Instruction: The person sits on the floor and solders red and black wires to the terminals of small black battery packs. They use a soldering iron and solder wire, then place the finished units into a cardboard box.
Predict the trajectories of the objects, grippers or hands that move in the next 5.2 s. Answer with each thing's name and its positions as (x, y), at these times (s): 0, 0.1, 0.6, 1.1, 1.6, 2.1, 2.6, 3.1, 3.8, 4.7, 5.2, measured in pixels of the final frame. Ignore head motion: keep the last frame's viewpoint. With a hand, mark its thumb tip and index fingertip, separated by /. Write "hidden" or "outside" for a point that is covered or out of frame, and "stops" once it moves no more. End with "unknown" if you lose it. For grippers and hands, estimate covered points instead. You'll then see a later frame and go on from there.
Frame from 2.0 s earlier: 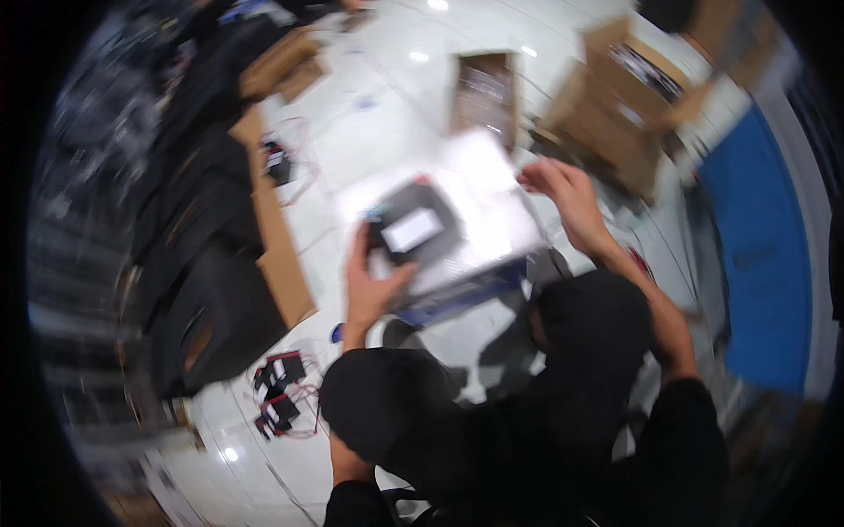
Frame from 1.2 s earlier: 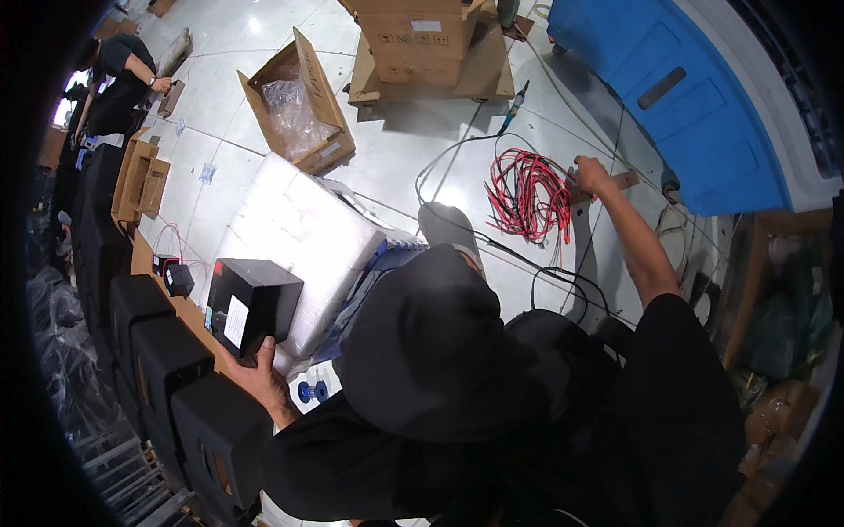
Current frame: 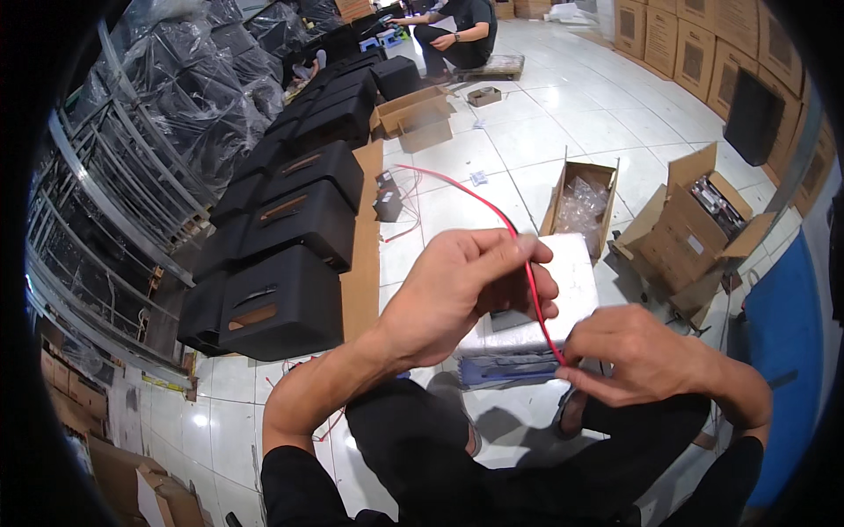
red and black wire pair with connector: (527, 266) (516, 310) (560, 294) (577, 363) (579, 372) (542, 365) (546, 375) (573, 395) (567, 373) (555, 392) (548, 398)
left hand: (525, 230)/(544, 256) (519, 239)/(531, 252) (562, 316)/(560, 325) (563, 298)/(568, 321) (574, 325)/(560, 328) (554, 311)/(558, 314) (545, 298)/(546, 310) (514, 307)/(511, 312) (516, 310)/(512, 319) (518, 318)/(514, 326) (518, 309)/(515, 317)
right hand: (569, 378)/(581, 365) (565, 398)/(578, 382) (567, 268)/(564, 280) (573, 342)/(575, 349) (576, 356)/(582, 357) (575, 312)/(572, 315) (582, 263)/(573, 278) (562, 266)/(572, 280) (560, 259)/(574, 271) (558, 276)/(557, 269) (563, 289)/(561, 279)

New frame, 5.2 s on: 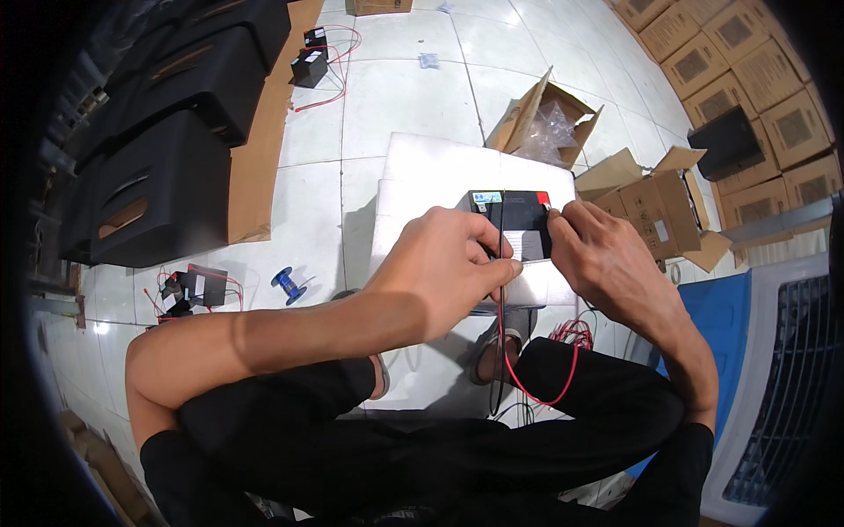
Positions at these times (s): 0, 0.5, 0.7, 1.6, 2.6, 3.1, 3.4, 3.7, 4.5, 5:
small black battery with white label: (512, 225) (512, 225) (512, 225) (512, 225) (494, 224) (503, 216) (505, 232) stops
red and black wire pair with connector: (522, 389) (470, 396) (469, 396) (549, 402) (472, 386) (460, 364) (462, 326) stops
left hand: (510, 268)/(493, 271) (514, 273)/(504, 285) (524, 280)/(514, 288) (530, 294)/(515, 304) (487, 271)/(462, 193) (469, 273)/(461, 191) (448, 278)/(452, 193) (430, 258)/(438, 194) (429, 163)/(416, 134) (266, 284)/(266, 294)
right hand: (561, 249)/(563, 234) (558, 229)/(559, 215) (510, 234)/(515, 233) (512, 214)/(528, 227) (506, 242)/(511, 230) (506, 273)/(504, 252) (623, 171)/(612, 186) (556, 230)/(557, 241) (551, 223)/(557, 245) (632, 179)/(617, 184)

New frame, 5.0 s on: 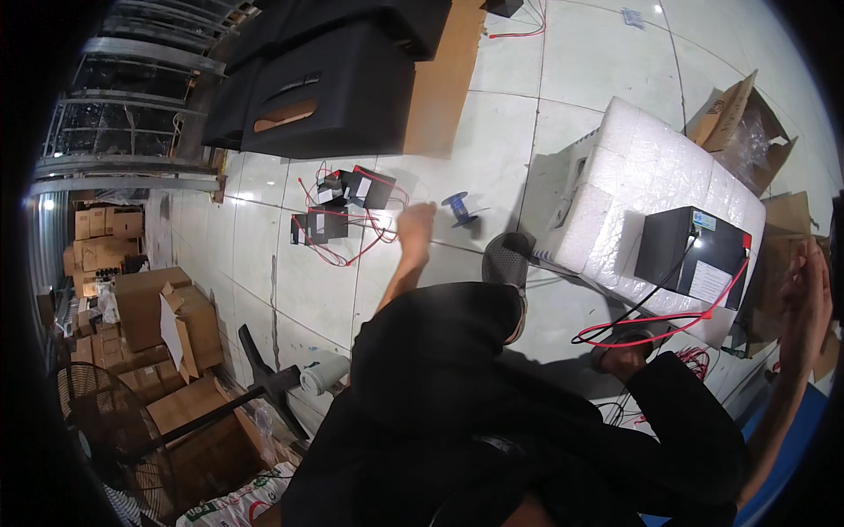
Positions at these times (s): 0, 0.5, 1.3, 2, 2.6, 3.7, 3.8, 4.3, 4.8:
blue solder wire spool: (459, 209) (467, 147) (823, 283) (568, 11) (707, 86) (731, 188) (732, 190) (737, 200) (739, 201)
teal and grey soldering iron: hidden hidden hidden (726, 346) (723, 403) (769, 300) stops
left hand: (435, 201)/(432, 210) (473, 145)/(473, 145) (777, 237)/(737, 152) outside (656, 79)/(634, 35) (682, 204)/(695, 177) (685, 205)/(697, 179) (688, 215)/(700, 197) (692, 215)/(702, 197)

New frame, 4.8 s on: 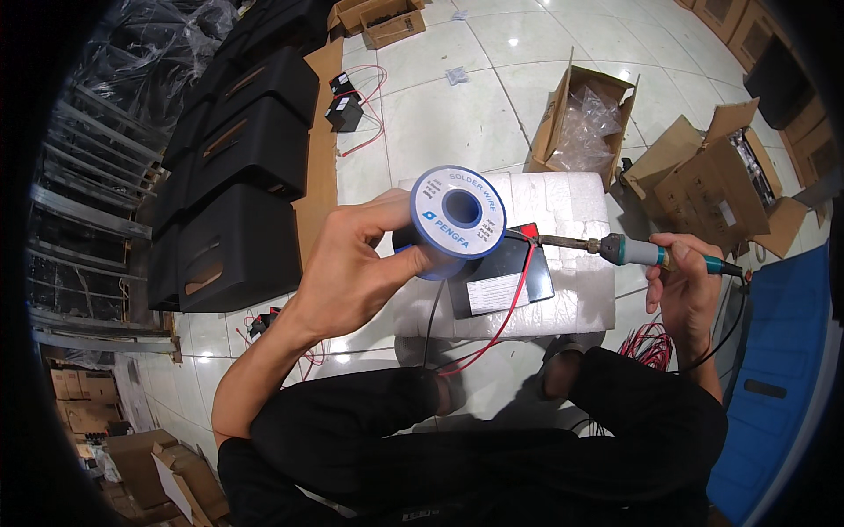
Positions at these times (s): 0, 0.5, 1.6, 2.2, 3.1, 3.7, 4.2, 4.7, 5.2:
blue solder wire spool: (454, 219) (456, 224) (463, 236) (440, 220) (458, 239) (459, 245) (457, 246) (427, 221) (337, 168)
teal and grey soldering iron: (636, 252) (635, 252) (634, 257) (633, 250) (632, 249) (631, 248) (629, 248) (629, 249) (666, 224)
left hand: (438, 253)/(453, 230) (430, 261)/(452, 234) (435, 274)/(458, 232) (424, 264)/(434, 224) (438, 280)/(454, 230) (437, 282)/(456, 234) (438, 284)/(458, 235) (420, 258)/(426, 221) (343, 179)/(341, 154)
right hand: (683, 244)/(648, 238) (684, 250)/(652, 240) (688, 272)/(656, 252) (689, 264)/(654, 241) (691, 260)/(656, 243) (689, 263)/(655, 242) (686, 258)/(654, 241) (688, 268)/(652, 241) (724, 240)/(688, 212)

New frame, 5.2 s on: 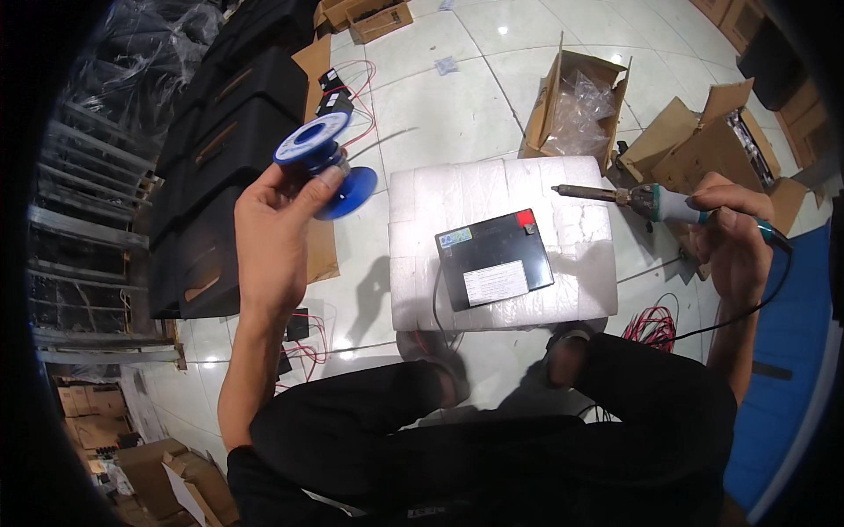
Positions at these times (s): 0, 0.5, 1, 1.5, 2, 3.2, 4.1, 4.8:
red and black wire pair with connector: (438, 332) (438, 332) (438, 332) (438, 332) (440, 343) (484, 262) (509, 247) (523, 248)
blue solder wire spool: (326, 163) (345, 300) (356, 317) (345, 315) stops
teal and grey soldering iron: (666, 206) (638, 231) (641, 230) (670, 201) (689, 188) (635, 230) stops
left hand: (332, 175)/(329, 150) (348, 292)/(344, 296) (355, 307)/(356, 314) (426, 345)/(427, 337) (435, 297)/(424, 300) (473, 303)/(470, 310) (484, 282)/(480, 296) (488, 283)/(485, 307)
right hand: (726, 220)/(688, 193) (695, 241)/(660, 224) (704, 242)/(666, 223) (728, 193)/(682, 177) (734, 186)/(716, 182) (694, 235)/(656, 218) stops

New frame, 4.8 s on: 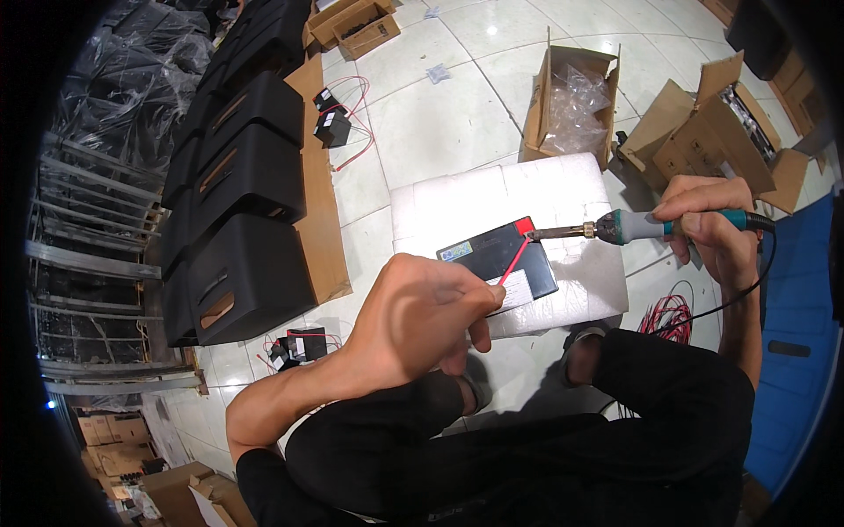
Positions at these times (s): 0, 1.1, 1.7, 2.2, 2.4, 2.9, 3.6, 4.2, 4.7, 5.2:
red and black wire pair with connector: (509, 270) (513, 282) (510, 268) (511, 268) (511, 270) (518, 268) (522, 269) (560, 285) (573, 290) (599, 320)
teal and grey soldering iron: (633, 227) (635, 234) (634, 231) (632, 235) (636, 223) (643, 214) (644, 214) (653, 213) (659, 212) (686, 218)
left hand: (493, 294)/(492, 317) (499, 303)/(495, 330) (498, 296)/(494, 323) (500, 297)/(495, 323) (499, 298)/(494, 323) (501, 298)/(497, 321) (500, 300)/(496, 323) (502, 333)/(499, 338) (509, 342)/(504, 347) (551, 346)/(542, 361)
right hand: (694, 224)/(656, 212) (699, 249)/(659, 226) (697, 241)/(658, 221) (696, 253)/(658, 228) (700, 244)/(663, 218) (708, 233)/(670, 211) (707, 234)/(670, 208) (713, 231)/(679, 210) (716, 231)/(680, 209) (736, 240)/(706, 216)

